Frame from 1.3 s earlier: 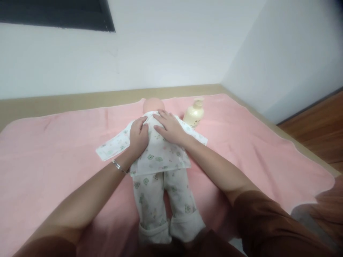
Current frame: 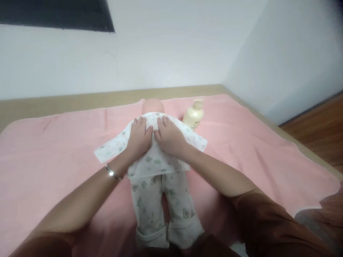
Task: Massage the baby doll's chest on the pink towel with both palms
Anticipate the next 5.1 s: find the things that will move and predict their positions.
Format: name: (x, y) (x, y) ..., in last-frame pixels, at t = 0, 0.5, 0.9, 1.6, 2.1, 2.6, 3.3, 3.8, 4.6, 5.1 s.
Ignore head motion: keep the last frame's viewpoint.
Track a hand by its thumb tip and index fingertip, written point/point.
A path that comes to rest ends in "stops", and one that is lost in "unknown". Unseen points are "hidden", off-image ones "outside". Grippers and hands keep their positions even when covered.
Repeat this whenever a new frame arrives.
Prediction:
left hand: (150, 126)/(146, 119) (147, 126)/(147, 119) (154, 133)/(152, 122) (155, 135)/(152, 125) (149, 128)/(149, 123) (152, 132)/(152, 126) (153, 136)/(156, 127) (148, 125)/(147, 119) (151, 130)/(148, 120) (153, 132)/(152, 126)
right hand: (156, 131)/(158, 119) (153, 130)/(149, 120) (157, 125)/(158, 115) (158, 124)/(159, 116) (156, 129)/(158, 120) (157, 129)/(158, 117) (156, 129)/(158, 117) (155, 135)/(155, 128) (156, 130)/(159, 130) (157, 125)/(160, 121)

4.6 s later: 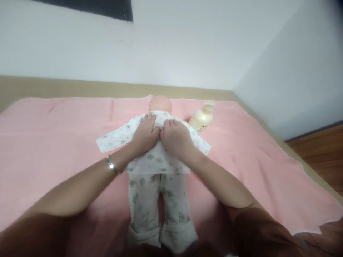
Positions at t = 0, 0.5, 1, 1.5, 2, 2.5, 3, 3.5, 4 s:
left hand: (156, 126)/(155, 116) (158, 129)/(158, 123) (155, 125)/(155, 120) (154, 124)/(155, 120) (166, 133)/(160, 121) (153, 121)/(155, 115) (159, 127)/(159, 118) (148, 119)/(153, 115) (150, 122)/(154, 116)
right hand: (162, 128)/(165, 128) (163, 122)/(166, 119) (162, 130)/(162, 134) (159, 127)/(159, 115) (161, 123)/(161, 116) (156, 135)/(155, 122) (160, 127)/(161, 115) (156, 131)/(150, 120) (163, 126)/(158, 114)

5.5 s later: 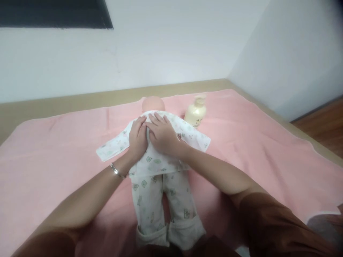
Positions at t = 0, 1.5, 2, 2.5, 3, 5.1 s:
left hand: (144, 124)/(149, 119) (163, 70)/(173, 66) (178, 83)/(196, 84) (155, 100)/(169, 98) (107, 86)/(126, 81) unknown
right hand: (152, 129)/(144, 123) (170, 99)/(167, 101) (192, 79)/(185, 76) (183, 91)/(186, 105) (184, 97)/(185, 105) unknown

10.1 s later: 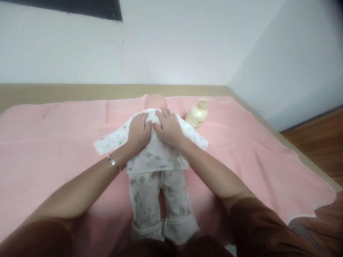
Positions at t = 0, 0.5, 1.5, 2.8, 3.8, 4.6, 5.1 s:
left hand: (149, 121)/(149, 115) (152, 127)/(156, 121) (157, 130)/(156, 121) (150, 121)/(151, 124) (151, 123)/(151, 118) (151, 123)/(150, 123) (154, 126)/(151, 128)
right hand: (156, 123)/(156, 112) (155, 123)/(156, 112) (160, 118)/(165, 117) (157, 132)/(155, 123) (158, 121)/(161, 111) (159, 126)/(158, 122) (160, 120)/(162, 122)

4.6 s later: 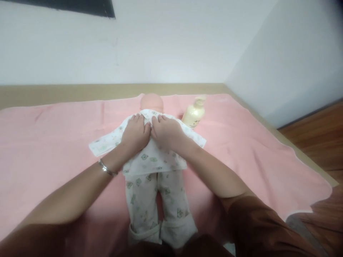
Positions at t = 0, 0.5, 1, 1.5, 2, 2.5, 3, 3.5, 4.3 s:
left hand: (147, 123)/(146, 123) (150, 127)/(147, 128) (148, 120)/(146, 125) (149, 129)/(149, 133) (147, 123)/(147, 121) (146, 123)/(145, 115) stops
right hand: (154, 127)/(154, 123) (156, 120)/(158, 122) (158, 129)/(157, 127) (155, 120)/(156, 121) (157, 129)/(156, 127) (152, 125)/(156, 114) (150, 123)/(155, 112) (157, 117)/(152, 106) (153, 124)/(153, 104)

